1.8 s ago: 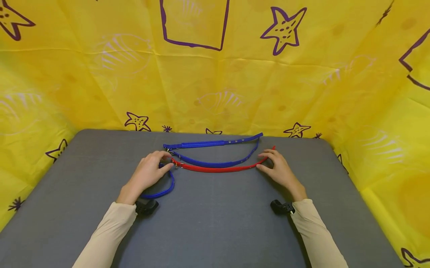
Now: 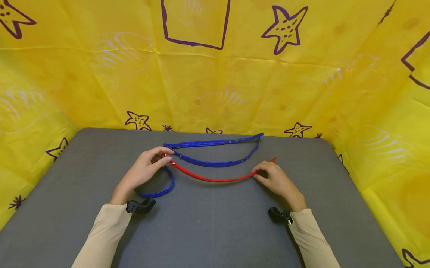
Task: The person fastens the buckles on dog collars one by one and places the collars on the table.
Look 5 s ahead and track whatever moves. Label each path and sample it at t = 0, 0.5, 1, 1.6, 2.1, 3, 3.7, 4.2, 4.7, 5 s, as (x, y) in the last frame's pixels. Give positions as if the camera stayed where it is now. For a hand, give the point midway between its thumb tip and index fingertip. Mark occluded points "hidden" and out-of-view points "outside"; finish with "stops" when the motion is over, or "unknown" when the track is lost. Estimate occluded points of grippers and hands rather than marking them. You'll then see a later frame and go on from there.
red dog collar: (218, 181) (216, 179) (215, 180) (216, 181) (217, 182) (220, 184) (223, 198) (224, 202) (229, 204) (229, 204)
left hand: (168, 157) (163, 157) (163, 158) (165, 159) (168, 159) (181, 161) (192, 168) (197, 166) (206, 181) (206, 182)
right hand: (251, 176) (256, 175) (263, 176) (267, 172) (264, 166) (254, 169) (246, 174) (241, 177) (237, 180) (235, 182)

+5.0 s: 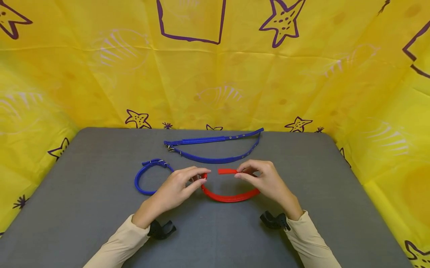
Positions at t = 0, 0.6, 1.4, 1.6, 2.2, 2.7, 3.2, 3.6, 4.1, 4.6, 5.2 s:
left hand: (206, 178) (203, 174) (204, 176) (205, 179) (207, 183) stops
right hand: (235, 178) (228, 183) (226, 183) (223, 185) (221, 187) stops

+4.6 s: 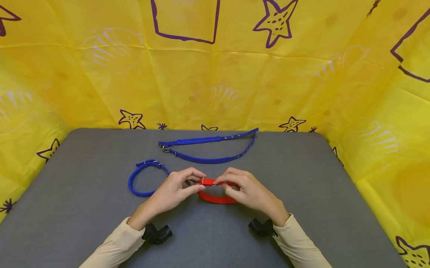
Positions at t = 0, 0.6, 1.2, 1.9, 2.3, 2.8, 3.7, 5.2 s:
left hand: (203, 185) (203, 185) (203, 188) (202, 186) (200, 184) (201, 186) (196, 192) (199, 194)

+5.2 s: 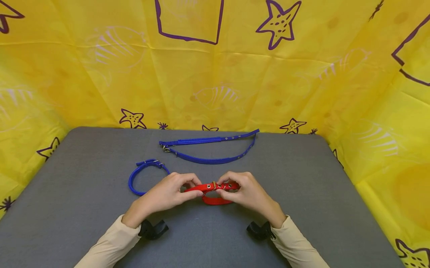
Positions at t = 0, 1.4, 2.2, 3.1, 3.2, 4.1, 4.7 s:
red dog collar: (217, 202) (217, 201) (214, 202) (212, 203) (212, 203) (210, 203) (208, 203)
left hand: (200, 195) (206, 193) (204, 189) (208, 195) stops

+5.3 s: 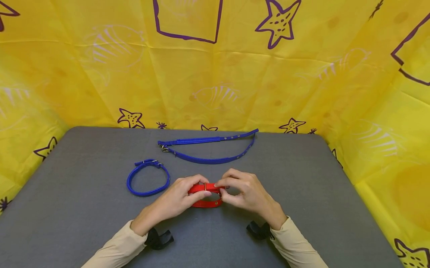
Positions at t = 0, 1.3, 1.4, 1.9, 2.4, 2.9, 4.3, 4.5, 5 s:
red dog collar: (207, 204) (201, 204) (201, 204) (201, 205) (199, 204) (197, 205) (183, 202) stops
left hand: (208, 194) (205, 188) (205, 188) (198, 181) (194, 178) (189, 174) (172, 171) (172, 169) (170, 160)
right hand: (217, 191) (209, 195) (209, 193) (211, 187) (215, 188) (215, 192) (213, 193) (216, 188) (230, 169)

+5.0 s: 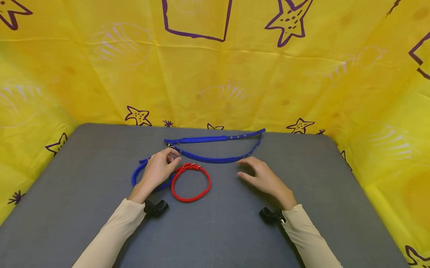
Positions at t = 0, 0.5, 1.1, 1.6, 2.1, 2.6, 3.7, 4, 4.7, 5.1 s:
blue dog collar: (217, 161) (217, 161) (217, 161) (221, 167) (222, 166) (222, 164) (220, 179) (217, 184) (215, 196) (217, 201)
left hand: (176, 159) (170, 148) (169, 145) (169, 149) (170, 151) (170, 146) (173, 143) (176, 143) (186, 148) (191, 152)
right hand: (236, 169) (246, 156) (251, 151) (255, 158) (259, 157) (261, 157) (261, 163) (259, 166) (255, 171) (253, 172)

